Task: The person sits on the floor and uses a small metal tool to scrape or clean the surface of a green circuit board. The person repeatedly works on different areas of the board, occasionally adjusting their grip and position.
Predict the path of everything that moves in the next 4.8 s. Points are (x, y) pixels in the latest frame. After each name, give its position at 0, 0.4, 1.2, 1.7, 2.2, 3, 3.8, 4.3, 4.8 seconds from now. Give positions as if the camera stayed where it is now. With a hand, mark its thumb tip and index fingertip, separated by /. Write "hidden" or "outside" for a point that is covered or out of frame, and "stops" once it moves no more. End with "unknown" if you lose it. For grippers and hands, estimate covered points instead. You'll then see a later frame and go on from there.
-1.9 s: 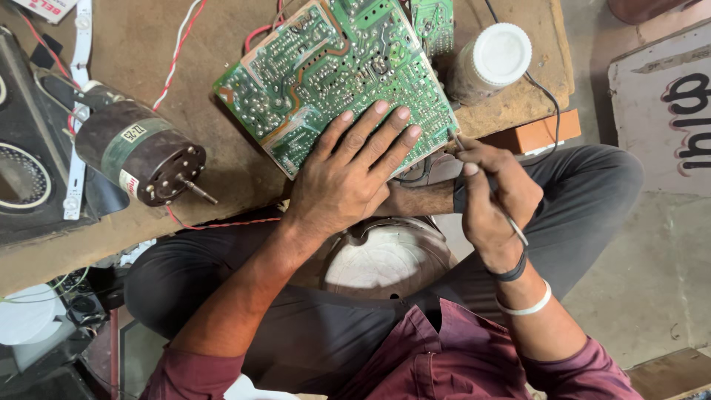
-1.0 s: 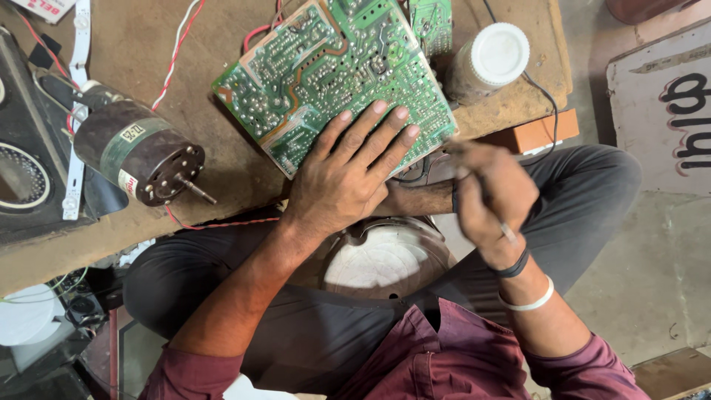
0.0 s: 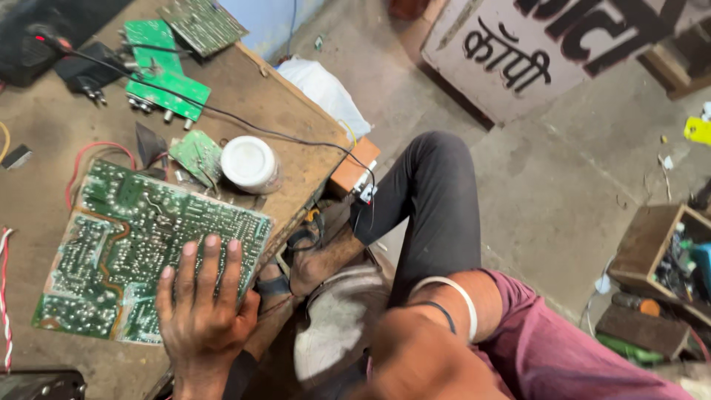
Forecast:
thin metal scraping tool: hidden hidden (319, 270) (320, 245) (317, 238) (313, 241) (325, 227) (317, 229) (325, 224)
left hand: (245, 286)/(234, 246) (245, 284)/(236, 243) (243, 277)/(230, 233) (252, 286)/(231, 241) (254, 282)/(233, 239) (254, 279)/(234, 237) (250, 276)/(233, 233) stops

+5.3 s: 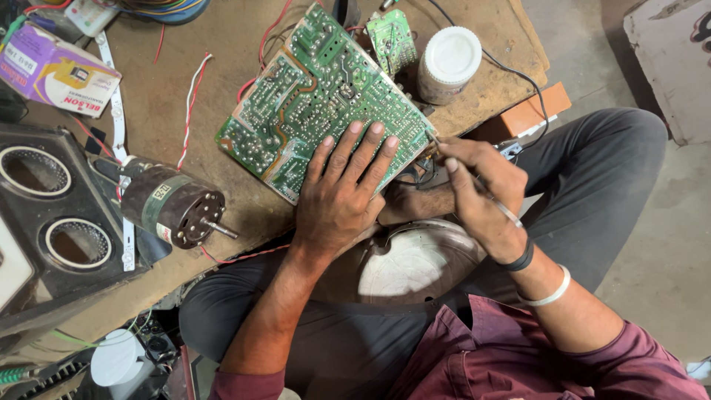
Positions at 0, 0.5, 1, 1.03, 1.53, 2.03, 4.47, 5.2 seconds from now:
thin metal scraping tool: (481, 187) (468, 190) (473, 194) (474, 193) (458, 199) (471, 191) hidden (447, 191)
left hand: (372, 185)/(394, 142) (372, 187)/(394, 142) (386, 197)/(390, 139) (396, 203)/(395, 139) (544, 285)/(569, 167) (552, 347)/(586, 223) (373, 157)/(360, 107) (385, 158)/(372, 100)
right hand: (449, 161)/(443, 149) (445, 164)/(439, 153) (442, 165)/(436, 153) (443, 164)/(438, 150) (436, 175)/(431, 161) (440, 162)/(436, 146) (419, 184)/(418, 175) (418, 172)/(415, 161)

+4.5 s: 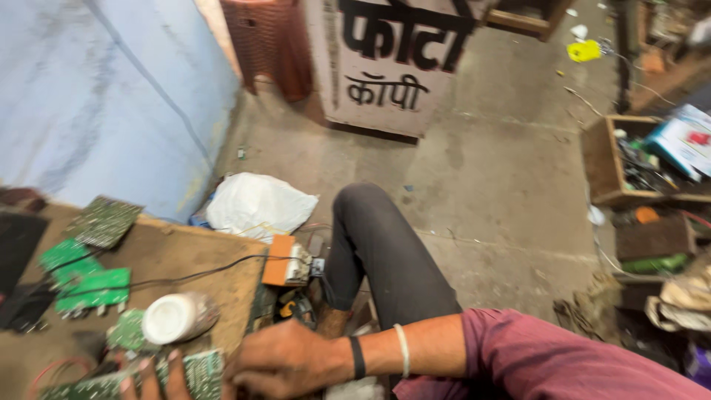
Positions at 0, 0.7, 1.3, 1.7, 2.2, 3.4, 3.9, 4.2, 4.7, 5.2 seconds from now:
thin metal scraping tool: hidden (267, 361) (256, 378) hidden hidden (236, 324) (232, 331) (231, 332) (232, 344) (233, 354)
left hand: (225, 372)/(180, 355) (228, 369)/(177, 348) (225, 372)/(172, 349) (227, 350)/(178, 331) (227, 342)/(174, 327) (231, 341)/(172, 329) (228, 345)/(171, 332) (232, 344)/(170, 330) (238, 346)/(170, 328) (241, 351)/(168, 328)
right hand: (241, 383)/(235, 377) (235, 374)/(226, 370) (229, 386)/(221, 379) (262, 328)/(284, 328) (257, 319)/(277, 324) (236, 331)/(253, 330) (234, 336)/(242, 332) (232, 339)/(240, 335) (234, 346)/(241, 342) (235, 351)/(240, 346)

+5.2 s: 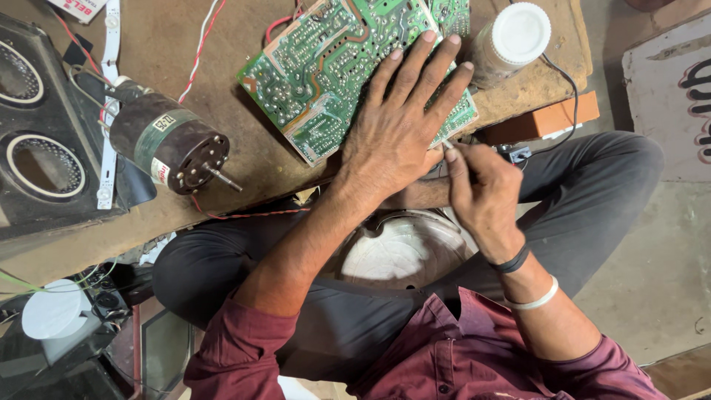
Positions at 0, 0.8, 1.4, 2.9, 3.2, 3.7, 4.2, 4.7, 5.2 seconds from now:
left hand: (444, 149)/(468, 62) (452, 145)/(471, 63) (456, 142)/(469, 64) (450, 142)/(455, 74) (449, 134)/(458, 56) (438, 136)/(445, 64) (425, 127)/(442, 65) (430, 126)/(440, 62) (432, 126)/(444, 60)
right hand: (458, 148)/(458, 148) (459, 150)/(460, 155) (459, 147)/(472, 170) (454, 147)/(444, 162) (461, 144)/(458, 155) (442, 143)/(444, 144) (445, 140)/(446, 146) stops

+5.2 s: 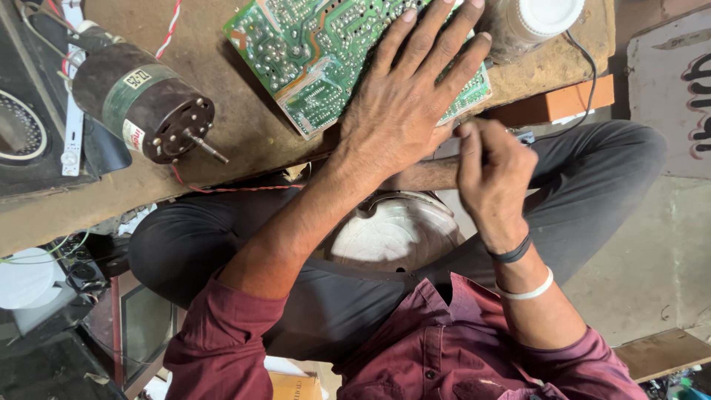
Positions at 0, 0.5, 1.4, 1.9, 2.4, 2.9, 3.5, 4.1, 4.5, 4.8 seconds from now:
thin metal scraping tool: hidden hidden hidden hidden hidden (485, 110) hidden hidden (489, 109) (502, 104)
left hand: (451, 110)/(476, 36) (469, 115)/(483, 31) (474, 118)/(491, 33) (475, 119)/(493, 34) (477, 117)/(488, 36) (475, 115)/(490, 34) (476, 117)/(492, 33) (477, 116)/(494, 35) stops
right hand: (469, 125)/(467, 129) (488, 118)/(484, 122) (481, 122)/(482, 124) (496, 113)/(494, 125) (496, 112)/(497, 116) (488, 115)/(489, 115) (498, 110)/(496, 120) (499, 111)/(499, 115) (493, 116)/(499, 112) (500, 111)/(505, 107)

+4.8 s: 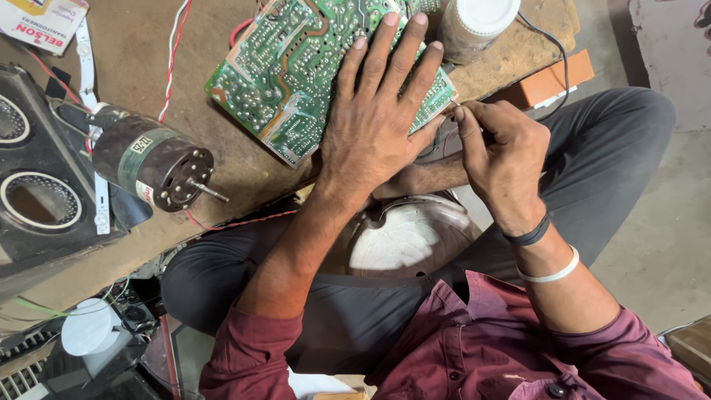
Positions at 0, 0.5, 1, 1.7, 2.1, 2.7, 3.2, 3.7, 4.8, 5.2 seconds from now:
thin metal scraping tool: (458, 104) (454, 108) (448, 114) (446, 115) (445, 115) (448, 110) (447, 112) hidden hidden (441, 119)
right hand: (457, 111)/(462, 107) (454, 115)/(464, 109) (453, 121)/(461, 113) (453, 118)/(462, 121) (452, 116)/(459, 119) (451, 118)/(455, 118) (449, 118)/(457, 122) (447, 121)/(450, 122) (450, 117)/(452, 127) (446, 124)/(455, 138)

